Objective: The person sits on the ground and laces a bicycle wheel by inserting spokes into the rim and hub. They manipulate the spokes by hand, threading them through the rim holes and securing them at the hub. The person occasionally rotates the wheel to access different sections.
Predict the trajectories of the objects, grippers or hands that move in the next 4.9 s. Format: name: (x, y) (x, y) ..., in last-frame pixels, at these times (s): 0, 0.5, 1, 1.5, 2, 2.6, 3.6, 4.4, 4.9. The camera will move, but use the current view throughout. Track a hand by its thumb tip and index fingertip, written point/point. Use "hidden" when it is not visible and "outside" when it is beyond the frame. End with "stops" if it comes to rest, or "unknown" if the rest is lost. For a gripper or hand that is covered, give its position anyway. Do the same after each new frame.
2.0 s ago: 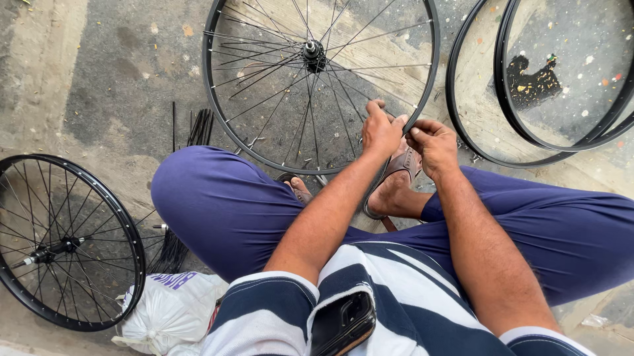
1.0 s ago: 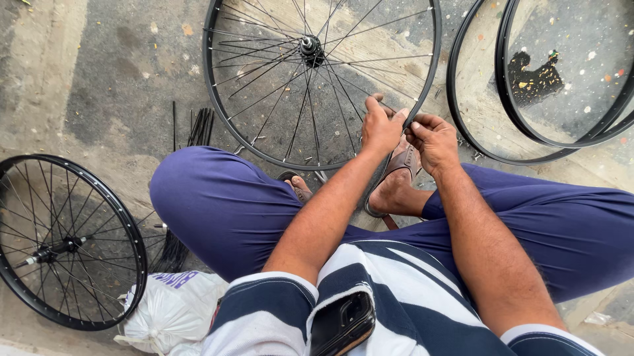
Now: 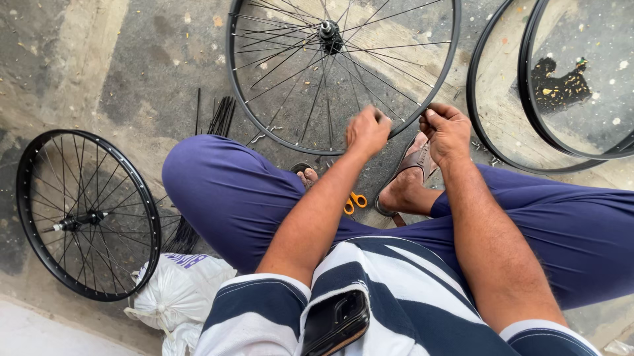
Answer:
left hand: (385, 119)/(379, 119) (400, 112)/(394, 106) (403, 114)/(394, 106) (404, 115)/(396, 104) (403, 118)/(390, 104) (404, 120)/(390, 107) (401, 120)/(387, 104) (348, 79)/(349, 82) (366, 115)/(354, 110)
right hand: (429, 111)/(429, 107) (408, 132)/(410, 127) (408, 129)/(418, 125) (407, 126)/(417, 121) (407, 132)/(418, 117) (421, 116)/(416, 121) (416, 113)/(413, 121) (414, 117)/(420, 116) (415, 118)/(421, 117)

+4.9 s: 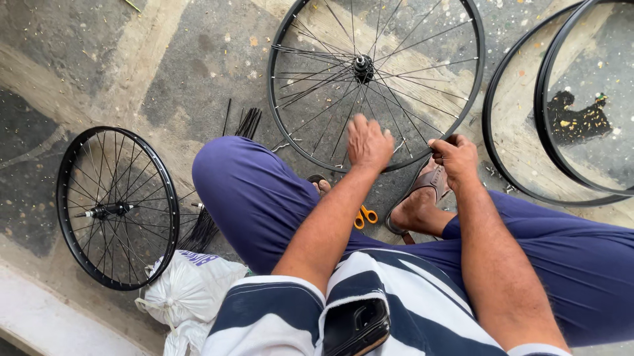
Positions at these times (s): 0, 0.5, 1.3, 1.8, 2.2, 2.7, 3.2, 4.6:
partly laced black bicycle wheel: (369, 71) (358, 86) (345, 86) (344, 87) (344, 85) (341, 84) stops
left hand: (384, 134)/(372, 128) (421, 151)/(413, 149) (428, 126)/(417, 124) (427, 126)/(417, 125) (425, 127)/(416, 126) (423, 130)/(414, 119) (427, 140)/(422, 124) (416, 132)/(421, 121)
right hand: (432, 141)/(438, 141) (451, 129)/(452, 130) (442, 138)/(444, 133) (435, 141)/(444, 134) (433, 143)/(442, 135) (430, 143)/(432, 135) (425, 143)/(427, 134) (430, 140)/(429, 133)

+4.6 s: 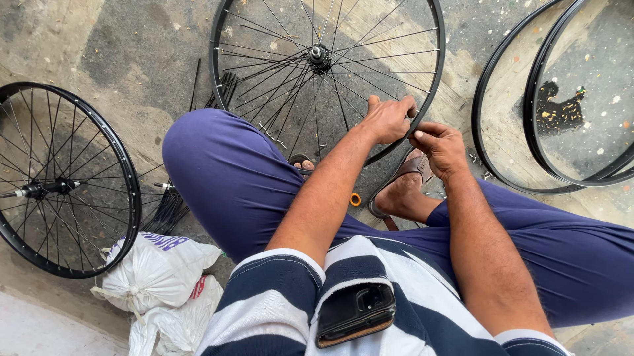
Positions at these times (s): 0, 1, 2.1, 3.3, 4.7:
partly laced black bicycle wheel: (322, 61) (323, 61) (331, 60) (341, 46) (340, 48)
left hand: (405, 124)/(411, 113) (404, 124)/(411, 115) (384, 142)/(379, 138) (409, 115)/(400, 107) (404, 125)/(393, 109)
right hand: (418, 133)/(417, 125) (420, 129)/(419, 124) (426, 121)/(427, 118) (413, 134)/(415, 129) (406, 139)/(410, 131)

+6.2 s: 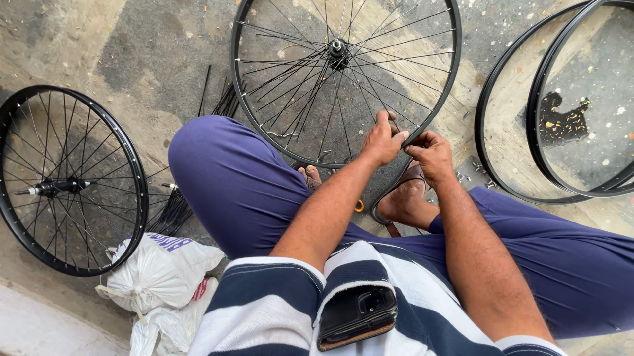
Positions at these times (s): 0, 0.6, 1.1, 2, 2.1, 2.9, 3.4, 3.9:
partly laced black bicycle wheel: (342, 57) (340, 57) (343, 60) (345, 60) (344, 62) (347, 67) (331, 76) (337, 72)
left hand: (405, 134)/(392, 117) (403, 133)/(389, 115) (336, 83)/(323, 77) (338, 87)/(336, 93) (339, 91)/(337, 95) (393, 149)/(385, 150) (413, 123)/(405, 124) (418, 120)/(409, 121)
right hand: (407, 149)/(410, 141) (406, 148)/(409, 140) (426, 128)/(417, 142) (407, 138)/(415, 140) (405, 139)/(414, 142) (421, 132)/(427, 133) (450, 132)/(447, 125) (441, 132)/(439, 125)

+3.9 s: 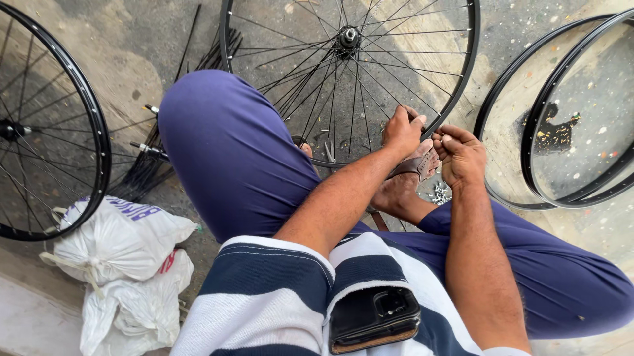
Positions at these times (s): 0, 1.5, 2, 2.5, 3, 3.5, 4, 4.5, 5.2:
left hand: (423, 117)/(412, 117) (424, 117)/(414, 117) (417, 128)/(426, 116) (417, 127)/(425, 112) (415, 126)/(423, 112) (411, 124)/(421, 115) (412, 126)/(421, 113) (371, 83)/(350, 82) (393, 128)/(386, 124)
right hand: (446, 135)/(445, 127) (430, 136)/(436, 128) (421, 134)/(424, 128) (418, 135)/(421, 128) (423, 140)/(420, 129) (422, 135)/(418, 127) (422, 140)/(417, 128) (420, 133)/(416, 126) (436, 132)/(432, 123)

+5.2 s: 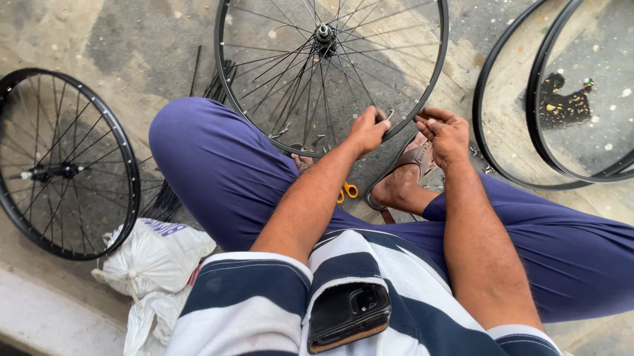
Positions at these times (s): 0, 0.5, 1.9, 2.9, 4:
partly laced black bicycle wheel: (327, 44) (338, 34) (337, 36) stops
left hand: (388, 122)/(382, 121) (412, 102)/(405, 96) (413, 109)/(398, 99) (408, 107)/(396, 92) (408, 109)/(389, 96)
right hand: (430, 119)/(425, 111) (423, 121)/(424, 114) (414, 121)/(416, 115) (411, 122)/(413, 115) (411, 127)/(411, 116)

